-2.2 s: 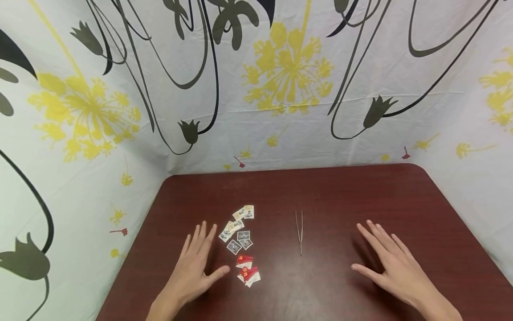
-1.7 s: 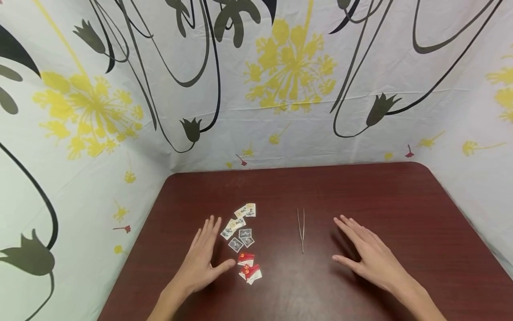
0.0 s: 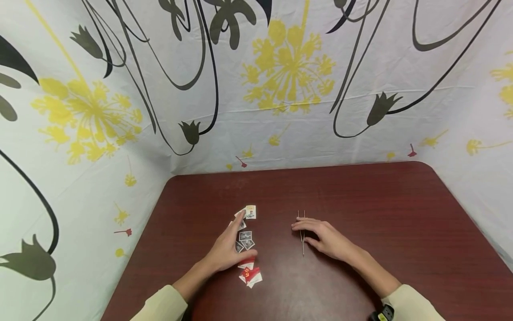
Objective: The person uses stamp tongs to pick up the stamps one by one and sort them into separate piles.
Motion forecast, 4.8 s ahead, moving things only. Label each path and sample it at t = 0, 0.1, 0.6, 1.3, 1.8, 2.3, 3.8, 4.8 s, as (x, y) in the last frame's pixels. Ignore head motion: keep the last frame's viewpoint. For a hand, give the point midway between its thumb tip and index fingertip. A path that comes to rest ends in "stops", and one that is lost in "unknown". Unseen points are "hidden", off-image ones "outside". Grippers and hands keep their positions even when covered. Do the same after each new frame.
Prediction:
metal stamp tongs: (302, 233) (302, 233) (303, 233) (300, 235) (296, 228) (289, 212) (275, 197) (276, 197)
right hand: (304, 235) (303, 234) (304, 235) (303, 237) (300, 230) (295, 216) (281, 195) (281, 194)

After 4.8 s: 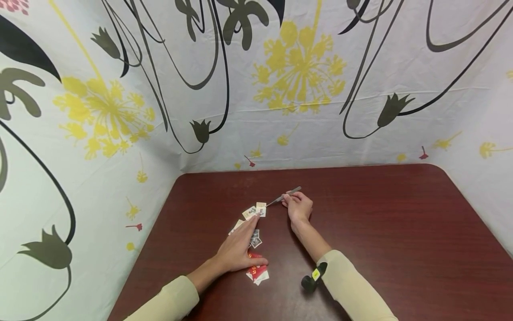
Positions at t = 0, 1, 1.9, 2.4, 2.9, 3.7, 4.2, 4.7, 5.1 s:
metal stamp tongs: (284, 196) (325, 186) (356, 177) (362, 178) (365, 177) (342, 178) (309, 186) (284, 194) (274, 195)
cream and yellow stamp: (261, 210) (300, 199) (333, 195) (339, 194) stops
right hand: (289, 194) (332, 183) (362, 174) (368, 174) (372, 175) (349, 175) (317, 183) (292, 191) (281, 192)

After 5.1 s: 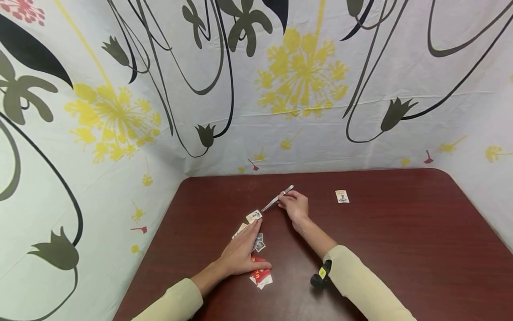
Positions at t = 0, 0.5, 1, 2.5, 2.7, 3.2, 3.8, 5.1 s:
metal stamp tongs: (277, 198) (275, 199) (277, 201) (286, 206) stops
cream and yellow stamp: (254, 216) (254, 216) (255, 215) (263, 216) (264, 215) (266, 218) stops
right hand: (284, 195) (281, 197) (283, 199) (292, 204) stops

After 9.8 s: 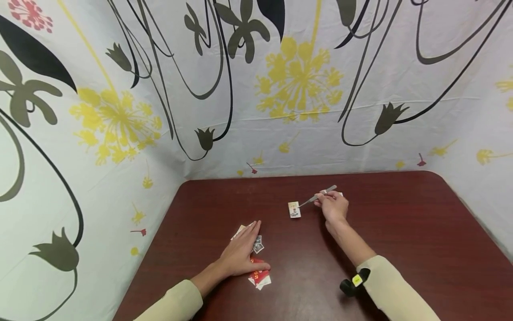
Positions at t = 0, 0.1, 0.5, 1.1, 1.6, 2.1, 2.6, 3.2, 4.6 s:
metal stamp tongs: (317, 196) (327, 194) (363, 191) (374, 189) (372, 188) (378, 189) (370, 194) (330, 214) (282, 227)
cream and yellow stamp: (294, 210) (303, 208) (335, 202) (347, 202) stops
right hand: (324, 194) (333, 192) (368, 188) (379, 186) (378, 186) (386, 186) (375, 192) (338, 210) (288, 224)

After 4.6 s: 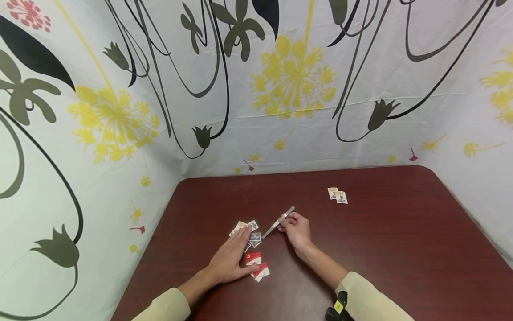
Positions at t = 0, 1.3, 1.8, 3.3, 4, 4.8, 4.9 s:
metal stamp tongs: (279, 222) (277, 216) (277, 212) (277, 209) (277, 211) (297, 203) (303, 201)
dark gray stamp: (256, 236) (258, 232) (258, 229) (256, 226) (256, 227) (274, 219) (280, 217)
right hand: (285, 219) (283, 213) (283, 209) (283, 207) (282, 209) (302, 201) (308, 200)

